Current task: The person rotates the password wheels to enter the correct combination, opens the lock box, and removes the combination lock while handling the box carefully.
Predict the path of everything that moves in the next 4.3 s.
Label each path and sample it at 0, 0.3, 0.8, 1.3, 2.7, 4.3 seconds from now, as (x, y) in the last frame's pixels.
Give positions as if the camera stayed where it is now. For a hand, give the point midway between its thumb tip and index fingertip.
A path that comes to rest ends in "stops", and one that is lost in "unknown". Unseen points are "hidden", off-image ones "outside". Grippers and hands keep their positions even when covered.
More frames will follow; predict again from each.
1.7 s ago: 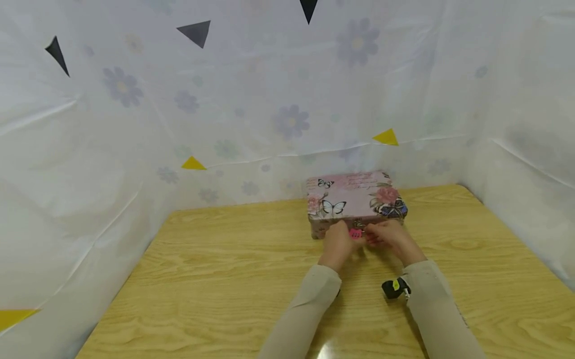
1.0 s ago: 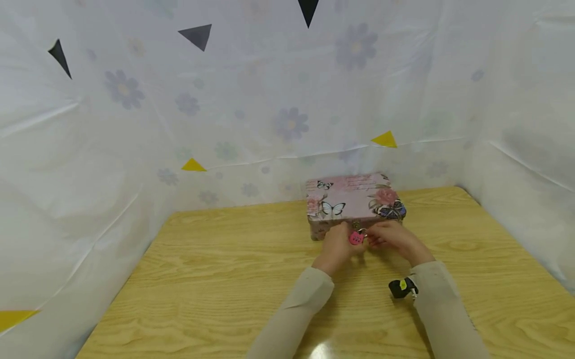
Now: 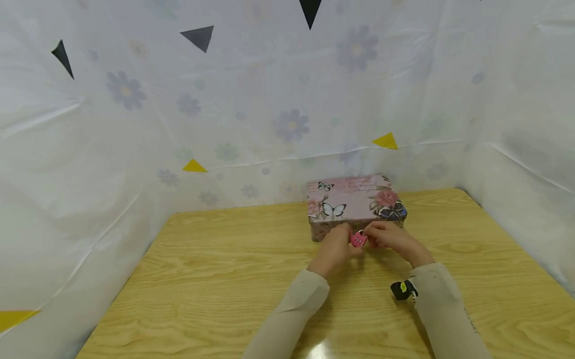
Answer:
pink combination padlock: (358, 239) (356, 237) (352, 236) (343, 237) (302, 250) (294, 259)
left hand: (360, 245) (357, 244) (355, 242) (347, 239) (303, 252) (294, 259)
right hand: (367, 234) (363, 236) (358, 240) (347, 238) (308, 251) (303, 259)

